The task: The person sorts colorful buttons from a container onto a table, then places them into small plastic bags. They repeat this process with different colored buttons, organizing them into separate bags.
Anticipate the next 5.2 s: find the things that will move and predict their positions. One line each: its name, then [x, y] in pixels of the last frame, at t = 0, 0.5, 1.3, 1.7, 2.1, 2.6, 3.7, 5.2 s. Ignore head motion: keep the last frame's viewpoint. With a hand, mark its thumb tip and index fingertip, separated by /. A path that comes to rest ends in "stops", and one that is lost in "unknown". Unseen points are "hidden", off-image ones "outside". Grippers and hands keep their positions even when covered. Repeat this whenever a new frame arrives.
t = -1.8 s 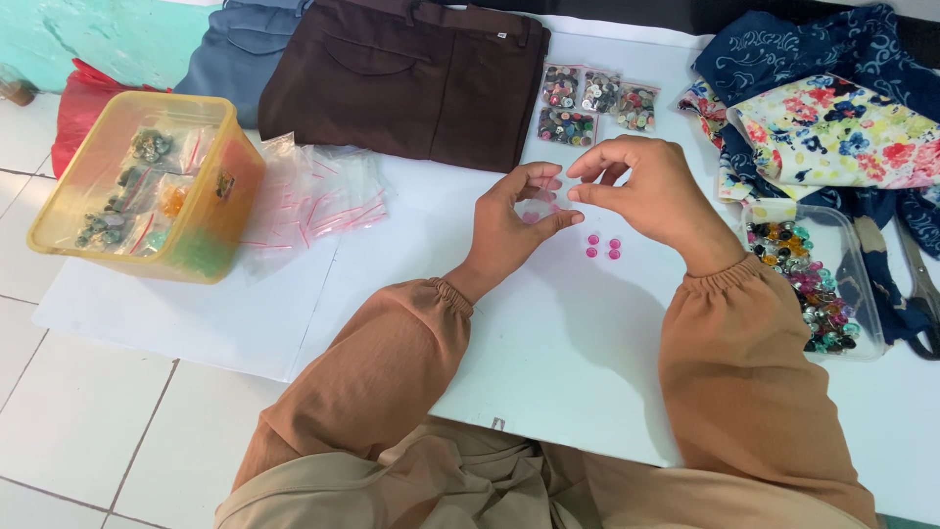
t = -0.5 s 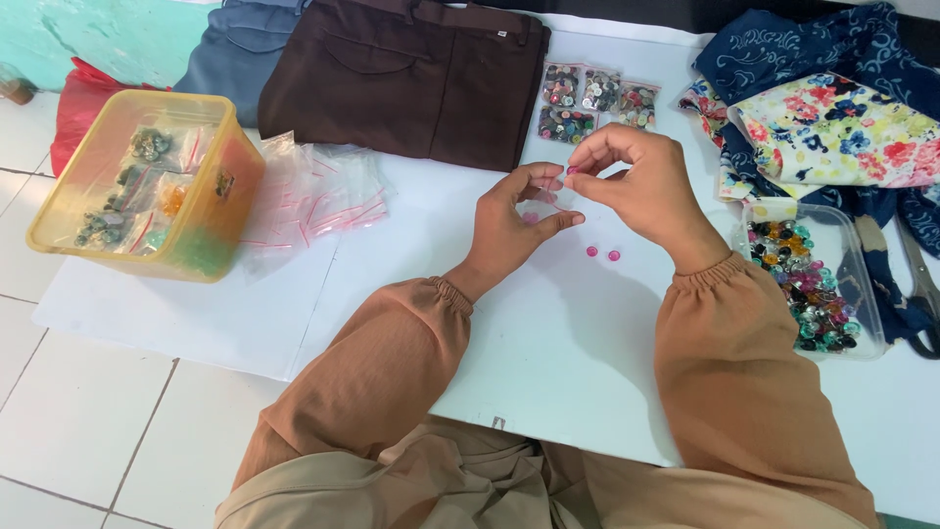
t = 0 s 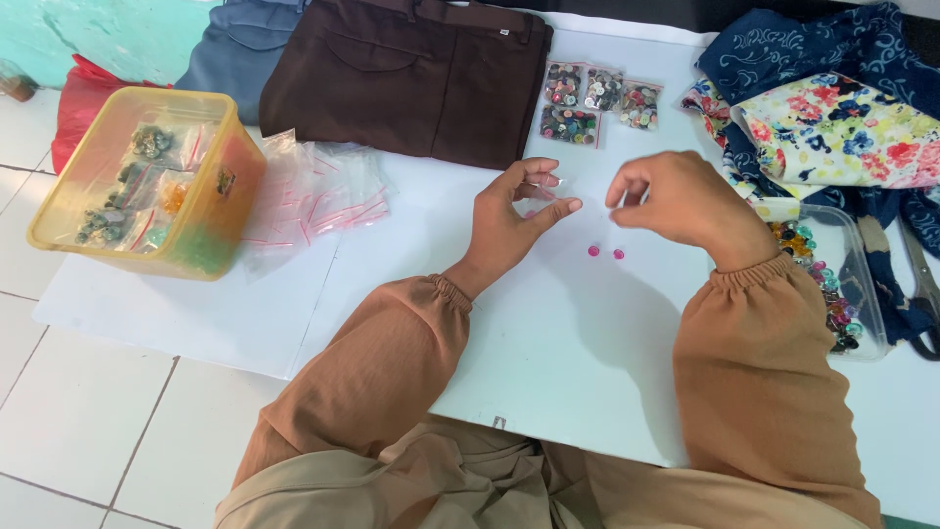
small clear zip bag: [539, 197] [540, 195] [551, 202] [547, 217] [518, 211] [342, 205] [200, 167] hidden
pink button: [593, 250] [582, 228] [560, 185] hidden hidden hidden hidden hidden
left hand: [576, 207]/[556, 168] [575, 204]/[552, 165] [587, 215]/[568, 168] [567, 206]/[559, 160] [531, 229]/[534, 217] [327, 217]/[331, 200] [175, 174]/[103, 121] [712, 243]/[727, 227]
right hand: [613, 217]/[616, 209] [598, 267]/[593, 260] [581, 181]/[569, 166] [565, 201]/[569, 189] [544, 183]/[549, 180] [347, 203]/[349, 196] [197, 138]/[189, 146] [796, 230]/[793, 210]

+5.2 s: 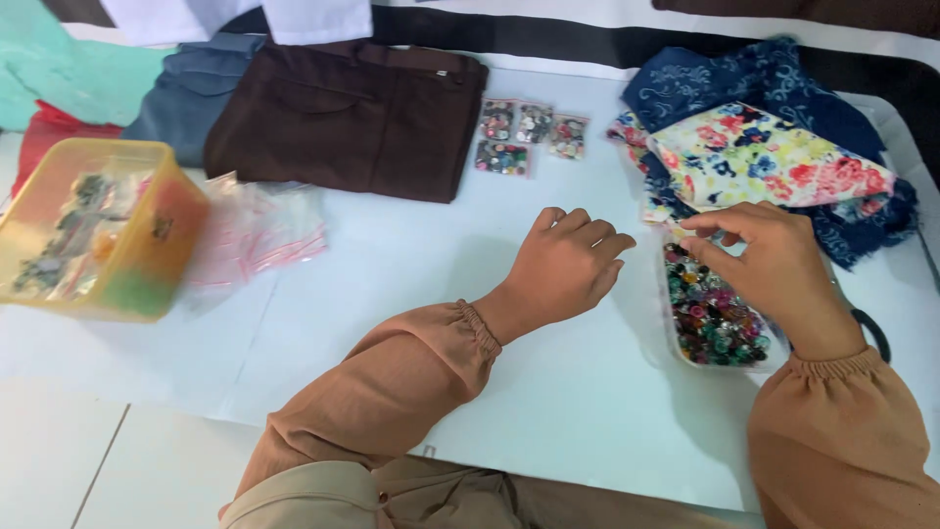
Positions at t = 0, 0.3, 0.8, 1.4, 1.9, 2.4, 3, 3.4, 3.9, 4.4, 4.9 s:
pink button: hidden hidden hidden hidden [683, 255] [534, 271] [532, 264] stops
left hand: [614, 258]/[626, 243] [672, 278]/[675, 288] [698, 291]/[692, 284] [714, 293]/[707, 283] [691, 259]/[679, 247] [534, 275]/[529, 276] [536, 271]/[537, 262] [661, 289]/[673, 279] [702, 285]/[697, 280] [701, 279]/[699, 279] [709, 272]/[716, 270]
right hand: [688, 243]/[684, 226] [737, 287]/[725, 274] [733, 295]/[719, 283] [731, 288]/[738, 285] [742, 252]/[739, 238] [557, 282]/[553, 275] [580, 264]/[572, 243] [743, 284]/[733, 277] [741, 282]/[735, 277] stops

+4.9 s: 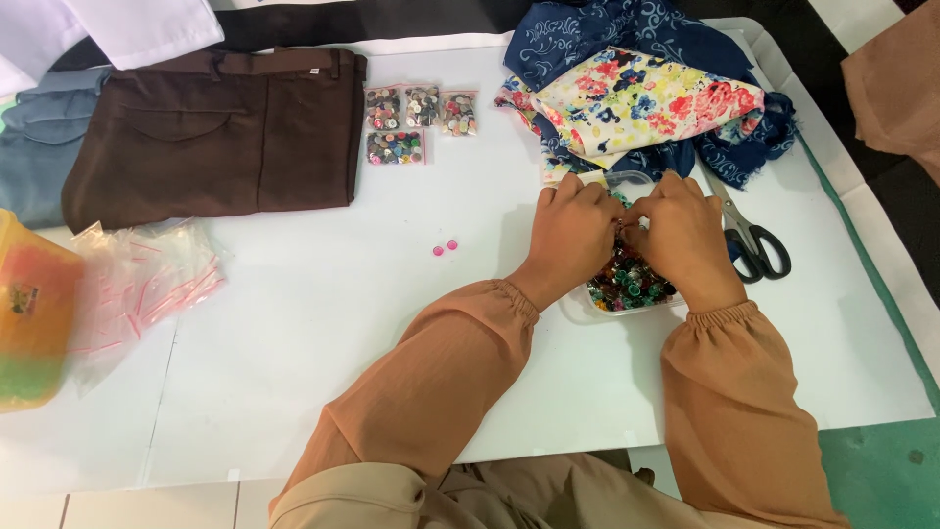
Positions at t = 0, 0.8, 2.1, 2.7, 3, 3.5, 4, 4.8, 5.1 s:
pink button: hidden [485, 243] hidden [457, 255] stops
pink button: hidden hidden hidden hidden hidden hidden [493, 265] [473, 266] [467, 266]
left hand: [607, 224]/[614, 220] [435, 258]/[435, 254] [489, 254]/[498, 238] [602, 242]/[603, 241] [601, 239]/[601, 241] [613, 238]/[612, 229] [436, 257]/[443, 249] [479, 265]/[485, 248] [572, 230]/[578, 222]
right hand: [636, 226]/[631, 225] [494, 244]/[486, 243] [609, 218]/[617, 202] [641, 246]/[637, 241] [642, 243]/[641, 240] [638, 222]/[642, 219] [498, 263]/[492, 267] [575, 196]/[572, 191] [626, 204]/[624, 198]

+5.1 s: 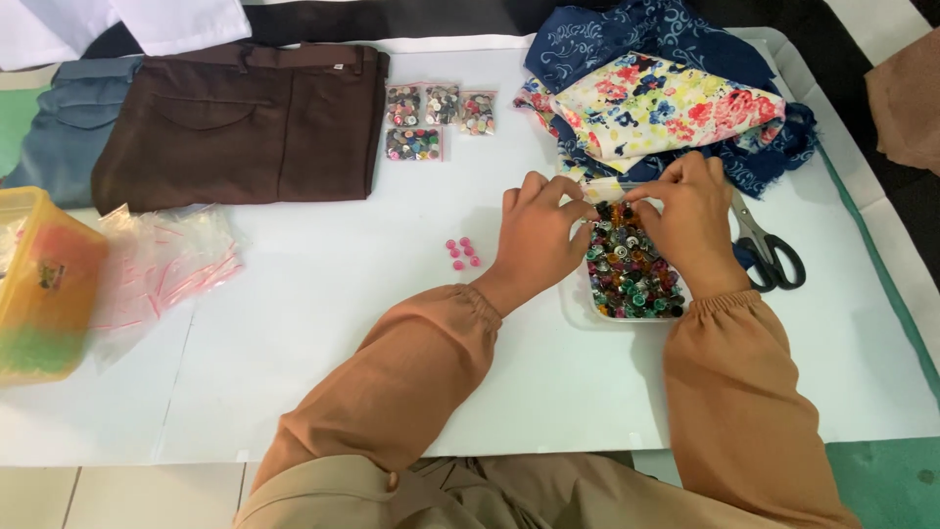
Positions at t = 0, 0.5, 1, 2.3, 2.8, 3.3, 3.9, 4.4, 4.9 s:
pink button: hidden hidden hidden hidden hidden [619, 208] [458, 257] [462, 270] [463, 271]
left hand: [584, 228]/[589, 220] [584, 215]/[586, 215] [592, 220]/[593, 215] [606, 218]/[605, 212] [620, 217]/[615, 213] [617, 215]/[631, 187] [452, 274]/[453, 258] [452, 281]/[452, 259] [314, 271]/[305, 248]
right hand: [639, 206]/[637, 199] [648, 207]/[642, 214] [634, 210]/[639, 211] [636, 203]/[639, 203] [643, 192]/[647, 191] [650, 185]/[653, 183] [490, 264]/[485, 262] [492, 262]/[489, 260] [406, 299]/[401, 296]

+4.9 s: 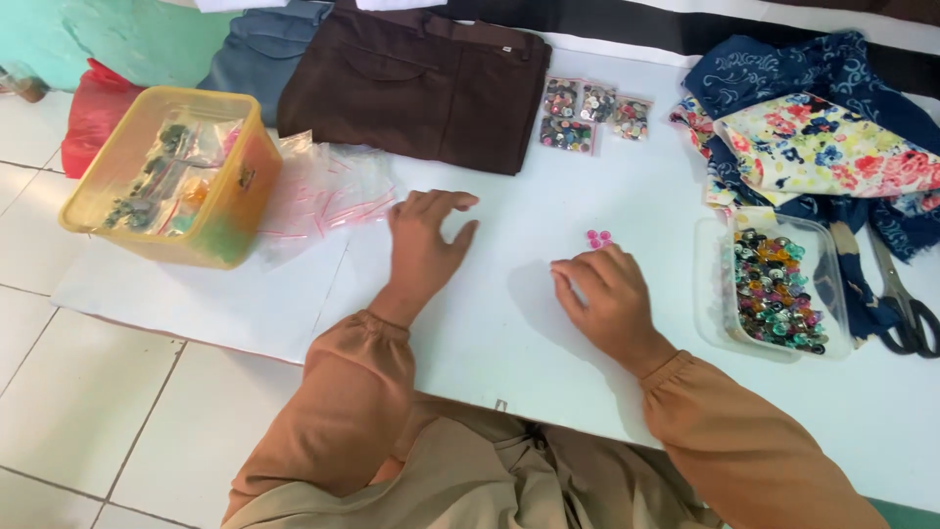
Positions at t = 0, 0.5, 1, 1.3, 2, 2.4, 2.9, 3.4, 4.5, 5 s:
small clear zip bag: hidden [364, 209] [371, 201] [373, 208] [479, 213] [567, 184] [569, 199] [570, 205] [572, 195] [564, 191]
left hand: [471, 227]/[474, 203] [359, 235]/[360, 212] [363, 233]/[362, 209] [364, 227]/[365, 213] [483, 216]/[482, 199] [579, 175]/[567, 180] [560, 188]/[557, 199] [587, 212]/[572, 190] [583, 217]/[578, 167] [580, 216]/[579, 166]
right hand: [558, 271]/[555, 267] [396, 218]/[379, 210] [386, 207]/[384, 203] [385, 209]/[387, 210] [492, 207]/[481, 209] [588, 175]/[589, 169] [572, 198]/[578, 191] [583, 202]/[575, 190] [586, 194]/[576, 180] [586, 188]/[577, 177]

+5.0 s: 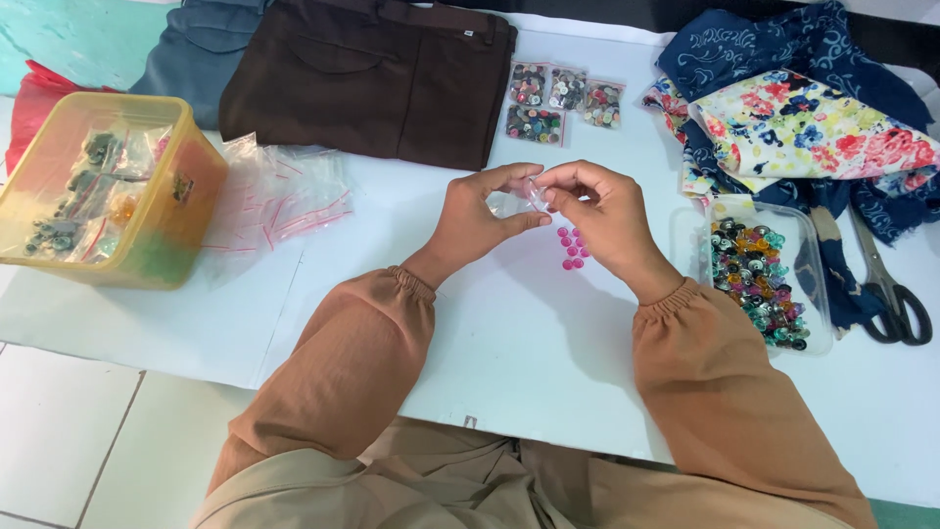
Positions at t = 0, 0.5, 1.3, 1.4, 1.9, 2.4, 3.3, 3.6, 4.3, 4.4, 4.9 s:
pink button: [562, 232] [555, 218] [540, 188] [536, 198] hidden hidden hidden hidden hidden hidden hidden
pink button: [571, 251] [571, 251] [571, 251] [571, 251] [571, 251] [571, 251] [571, 251] [573, 240] [576, 210] [572, 194] hidden
pink button: [585, 251] [585, 251] [585, 251] [585, 251] [585, 251] [585, 251] [585, 251] [583, 240] [581, 210] [576, 194] hidden
right hand: [548, 191]/[539, 180] [565, 226]/[561, 222] [553, 184]/[552, 172] [545, 190]/[544, 177] [587, 240]/[571, 235] [577, 250]/[564, 244] [569, 248]/[561, 233] [573, 273]/[561, 257] [571, 220]/[577, 209] [566, 199]/[574, 188] [587, 257]/[581, 239]

